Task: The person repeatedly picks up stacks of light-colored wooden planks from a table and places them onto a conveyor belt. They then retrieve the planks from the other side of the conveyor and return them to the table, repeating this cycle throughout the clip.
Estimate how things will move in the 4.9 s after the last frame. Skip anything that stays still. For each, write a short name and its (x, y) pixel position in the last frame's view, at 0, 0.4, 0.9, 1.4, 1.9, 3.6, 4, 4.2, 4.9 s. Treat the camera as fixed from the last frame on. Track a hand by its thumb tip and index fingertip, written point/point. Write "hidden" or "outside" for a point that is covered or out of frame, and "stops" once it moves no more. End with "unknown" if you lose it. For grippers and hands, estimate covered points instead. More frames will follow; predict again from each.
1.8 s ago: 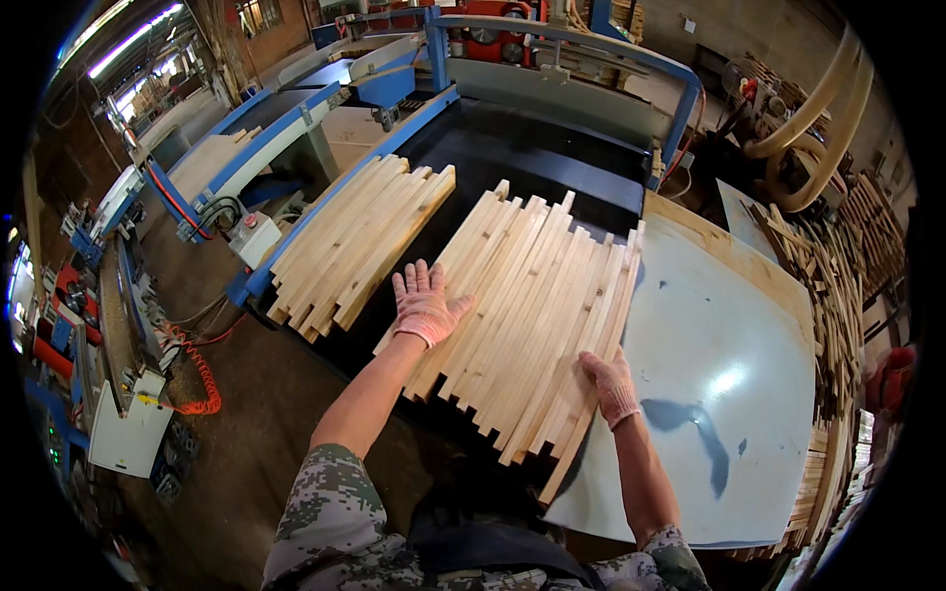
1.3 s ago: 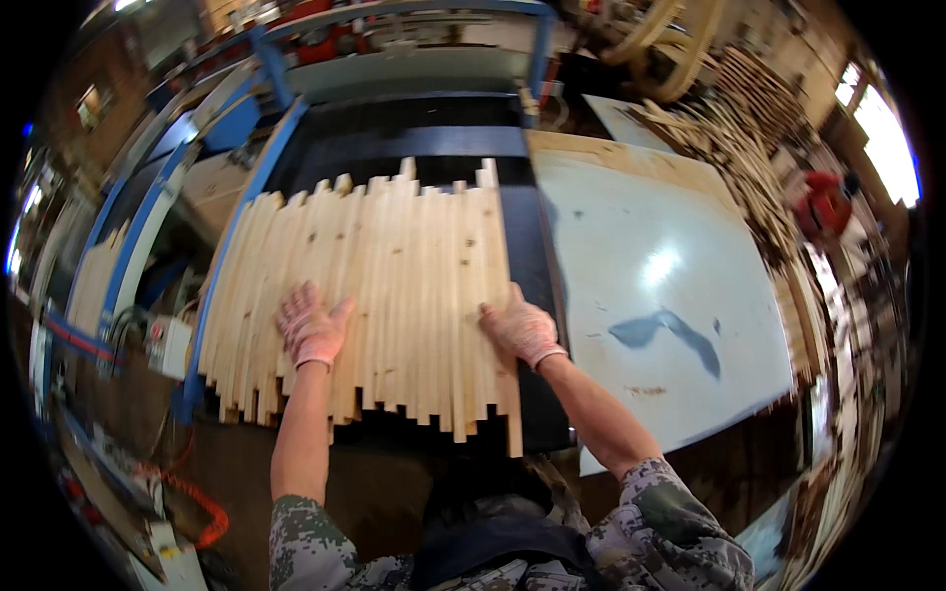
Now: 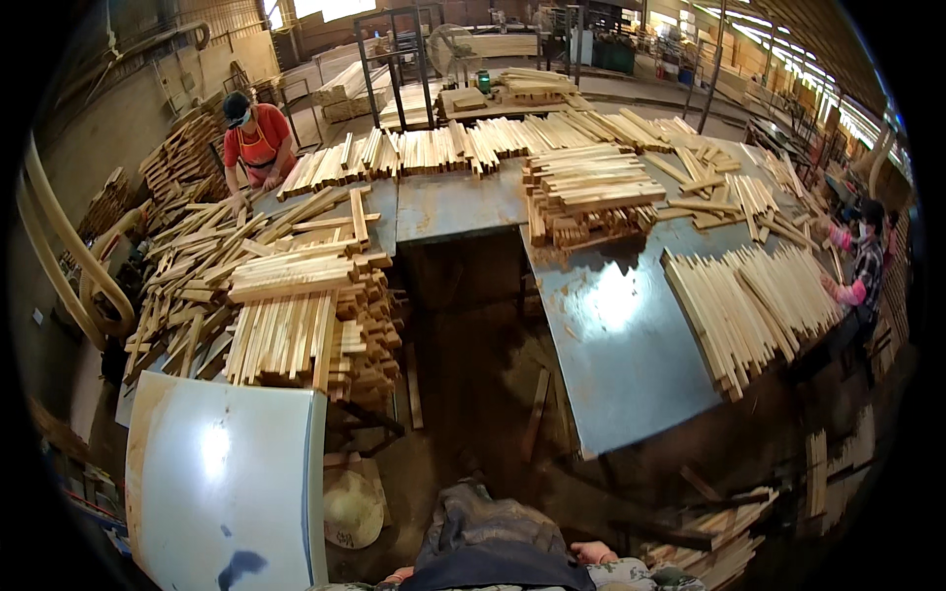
wide bundle of light wooden planks: (440, 146) (440, 146) (440, 146) (440, 146) (440, 146) (455, 186) stops
left hand: (409, 558)/(413, 563) (426, 406)/(429, 411) (463, 301)/(464, 311) (431, 242)/(427, 253) (416, 182)/(399, 187) (405, 237)/(389, 239) (402, 223)/(384, 228) (402, 214)/(384, 220) (405, 202)/(389, 203)
right hand: (565, 546)/(566, 551) (553, 430)/(555, 431) (501, 312)/(500, 315) (469, 224)/(480, 234) (477, 182)/(496, 170) (487, 246)/(503, 231) (501, 214)/(518, 202) (504, 217)/(523, 206) (507, 202)/(518, 200)

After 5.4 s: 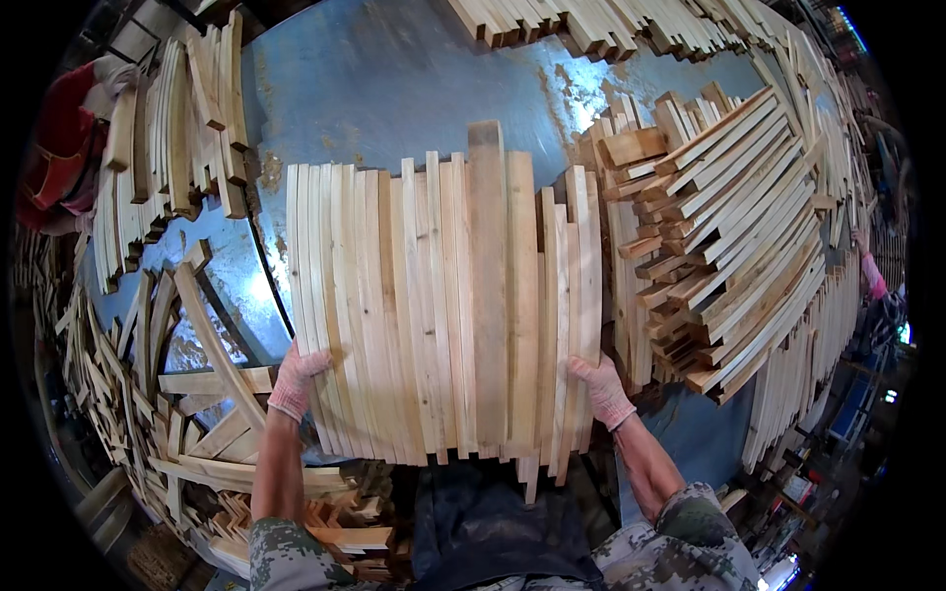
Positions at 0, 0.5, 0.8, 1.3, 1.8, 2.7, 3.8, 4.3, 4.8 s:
wide bundle of light wooden planks: (443, 310) (439, 326) (385, 351) (309, 543) outside outside outside outside outside
left hand: (331, 356)/(328, 329) (323, 373)/(325, 345) (294, 433)/(283, 394) outside outside outside outside outside outside
right hand: (572, 360)/(571, 345) (578, 367)/(569, 358) (593, 358)/(581, 338) (517, 427)/(489, 373) outside outside outside outside outside

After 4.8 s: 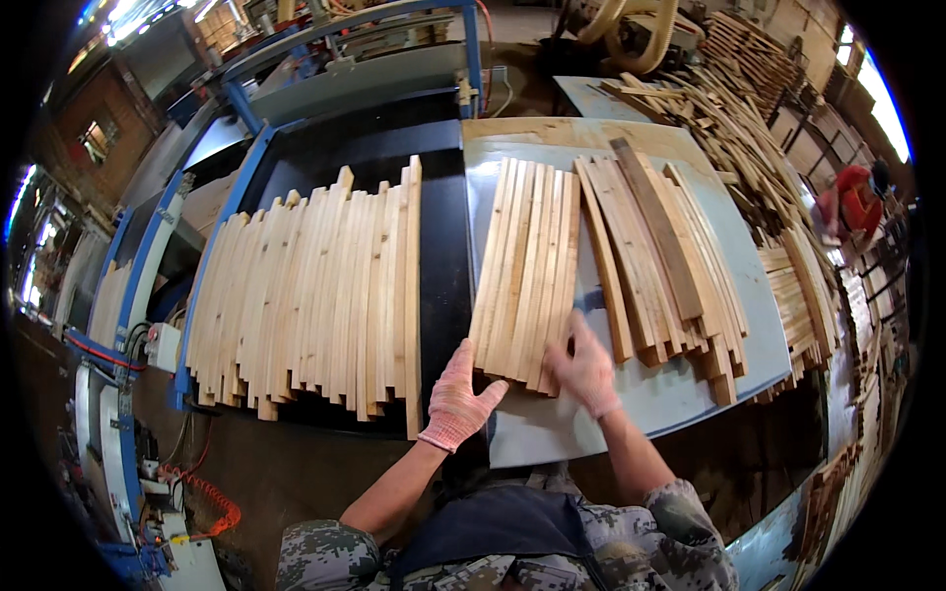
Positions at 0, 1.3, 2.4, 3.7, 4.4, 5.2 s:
small batch of light wooden planks: (525, 273) (466, 283) (471, 129) stops
left hand: (503, 386)/(464, 341) (380, 421)/(395, 406) (183, 353)/(160, 342) (544, 348)/(535, 317) (568, 324)/(551, 295) (556, 321)/(533, 294)
right hand: (547, 345)/(573, 309) (484, 283)/(520, 241) (548, 299)/(562, 268) (671, 291)/(698, 266) (663, 295)/(680, 261) (626, 376)/(641, 325)

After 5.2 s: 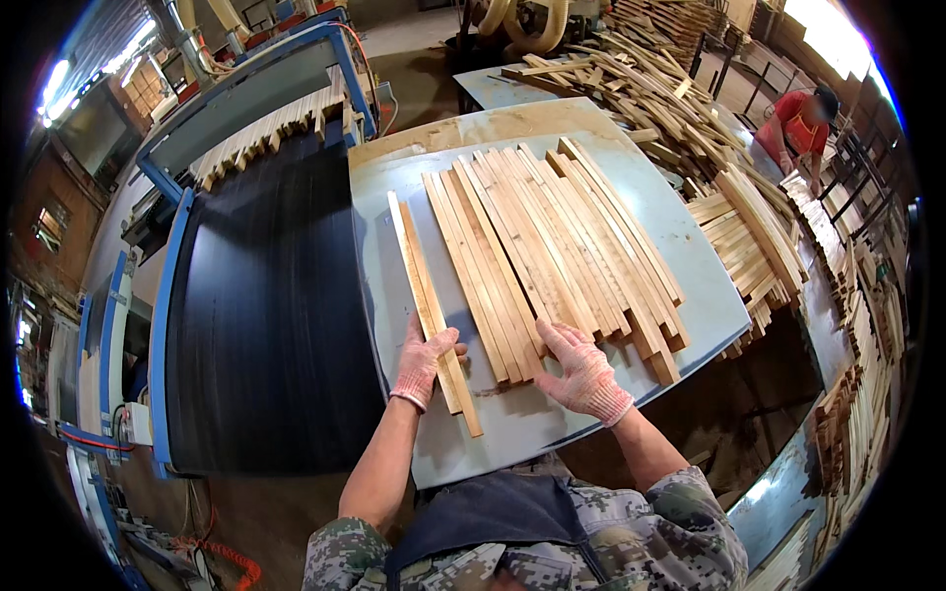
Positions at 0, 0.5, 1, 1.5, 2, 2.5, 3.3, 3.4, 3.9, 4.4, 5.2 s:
few darker wooden planks: (432, 307) (443, 304) (447, 303) (459, 290) (460, 313) (537, 256) (684, 236) (684, 244) (716, 216) stops
left hand: (455, 333)/(431, 309) (463, 323)/(443, 301) (470, 320)/(448, 296) (470, 290)/(496, 299) (458, 310)/(522, 312) (560, 314)/(533, 270) (465, 314)/(431, 288) (477, 320)/(440, 298) (506, 324)/(467, 295) (514, 294)/(457, 268) (509, 298)/(458, 268)
right hand: (539, 376)/(544, 320) (539, 380)/(530, 328) (541, 341)/(534, 300) (684, 275)/(710, 202) (557, 511)/(548, 529) (553, 436)/(592, 354) (701, 309)/(721, 268) (697, 309)/(718, 269) (620, 207)/(633, 227) (619, 219)/(635, 235) (616, 217)/(633, 228)

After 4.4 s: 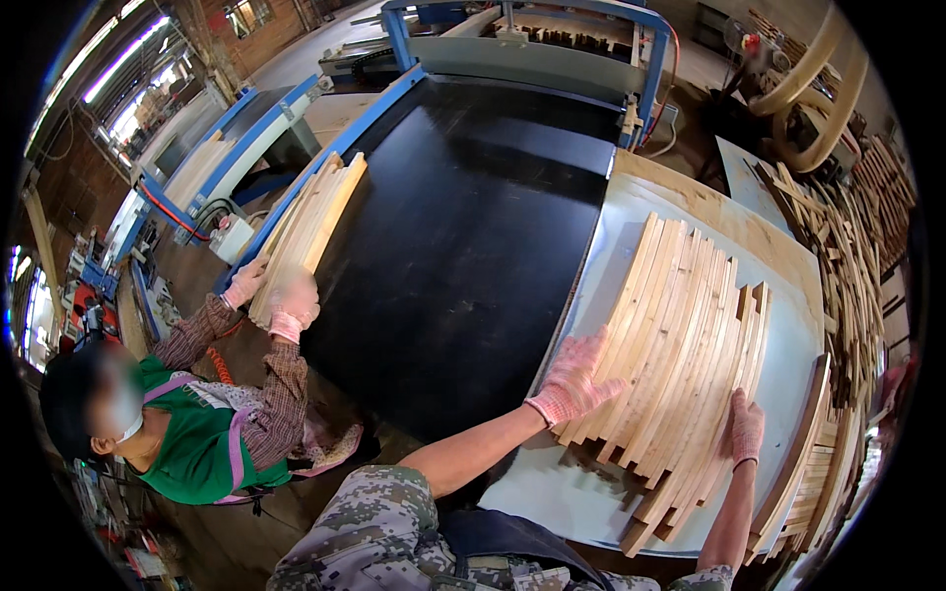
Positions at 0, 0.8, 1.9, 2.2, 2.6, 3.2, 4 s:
wide bundle of light wooden planks: (673, 362) (679, 362) (676, 363) (676, 363) (677, 363) (567, 326) (388, 260)
left hand: (621, 384)/(600, 325) (615, 382)/(601, 325) (614, 381)/(600, 324) (612, 380)/(599, 323) (622, 377)/(609, 318) (512, 307)/(487, 276) (333, 242)/(320, 227)
right hand: (741, 389)/(740, 410) (741, 385)/(744, 402) (740, 385)/(743, 404) (740, 384)/(743, 404) (743, 384)/(740, 398) (642, 361)/(651, 371) (416, 297)/(426, 294)

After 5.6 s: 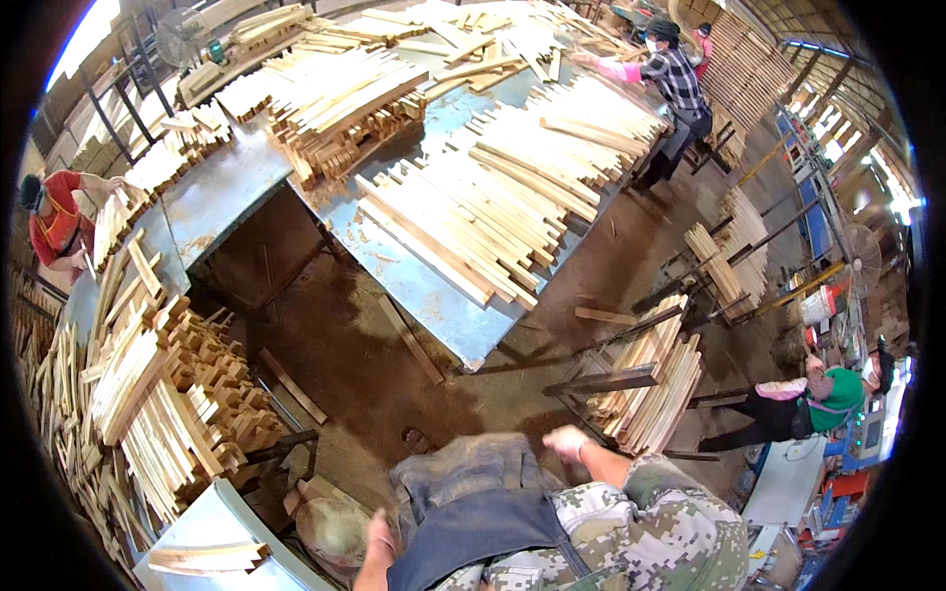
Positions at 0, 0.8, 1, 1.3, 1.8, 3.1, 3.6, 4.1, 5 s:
bundle of light wooden planks: (451, 236) (453, 232) (450, 232) (443, 242) (434, 245) (397, 324) (354, 580) outside outside
left hand: (384, 508)/(391, 513) (427, 278)/(430, 290) (422, 277)/(429, 285) (416, 288)/(415, 298) (377, 262)/(351, 280) (414, 403)/(381, 392) outside outside outside
right hand: (543, 450)/(552, 446) (542, 221)/(559, 214) (538, 222)/(555, 212) (542, 237)/(553, 231) (509, 210)/(511, 198) (478, 256)/(456, 250) (403, 536)/(353, 512) outside outside

